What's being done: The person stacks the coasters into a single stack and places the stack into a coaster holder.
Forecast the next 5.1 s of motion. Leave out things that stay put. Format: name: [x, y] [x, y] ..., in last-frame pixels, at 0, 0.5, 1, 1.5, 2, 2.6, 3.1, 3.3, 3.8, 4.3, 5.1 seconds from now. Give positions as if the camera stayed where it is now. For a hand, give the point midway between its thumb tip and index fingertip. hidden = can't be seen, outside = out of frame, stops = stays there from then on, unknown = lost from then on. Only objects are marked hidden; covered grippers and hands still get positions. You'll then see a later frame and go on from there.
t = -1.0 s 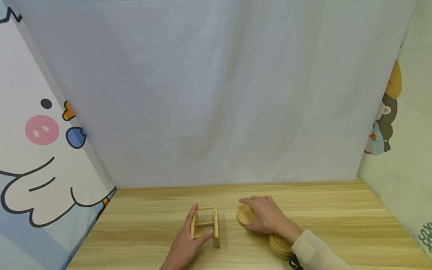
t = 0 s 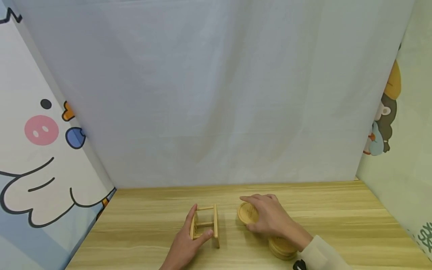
round wooden coaster: [248, 213] [251, 213] [258, 214] [265, 217] [271, 221] [278, 226] [283, 230] [285, 233] [287, 235] stops
right hand: [240, 207] [242, 207] [249, 208] [256, 211] [260, 216] [266, 220] [271, 224] [272, 226] [274, 230] [274, 231] [275, 237]

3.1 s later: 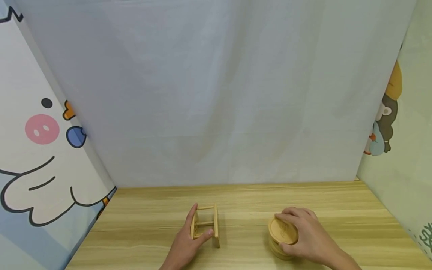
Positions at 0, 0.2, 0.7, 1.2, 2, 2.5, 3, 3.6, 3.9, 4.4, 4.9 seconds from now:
right hand: [271, 224] [272, 226] [274, 230] [274, 231] [275, 237] stops

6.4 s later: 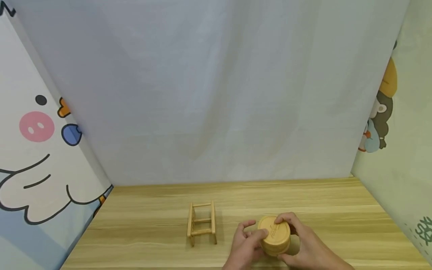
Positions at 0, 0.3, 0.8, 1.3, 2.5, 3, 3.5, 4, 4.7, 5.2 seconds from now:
round wooden coaster: [273, 229] [268, 224] [261, 217] [264, 224] [259, 229] [257, 230] [250, 230] [238, 223] [221, 216] [214, 215]
stack of round wooden coasters: [275, 239] [273, 233] [272, 225] [276, 230] [273, 232] [271, 232] [264, 231] [251, 223] [233, 216] [226, 214]
left hand: [256, 220] [254, 215] [252, 210] [252, 215] [249, 216] [247, 211] [244, 213] [232, 208] [217, 203] [210, 202]
right hand: [269, 233] [267, 223] [268, 217] [268, 222] [266, 223] [264, 224] [257, 223] [244, 216] [228, 209] [221, 207]

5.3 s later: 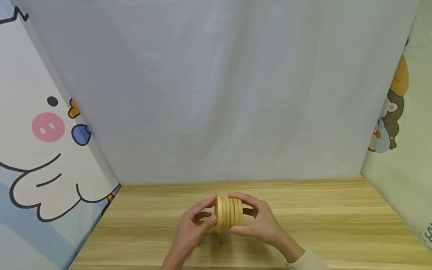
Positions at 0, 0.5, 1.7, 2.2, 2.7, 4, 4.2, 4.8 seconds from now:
round wooden coaster: [219, 214] [211, 211] [198, 212] [197, 212] [196, 213] [195, 216] stops
stack of round wooden coasters: [231, 213] [222, 212] [209, 211] [209, 212] [207, 213] stops
left hand: [215, 201] [207, 200] [194, 198] [193, 199] [193, 199] [192, 204] stops
right hand: [226, 206] [217, 204] [205, 203] [204, 205] [203, 206] [202, 209] stops

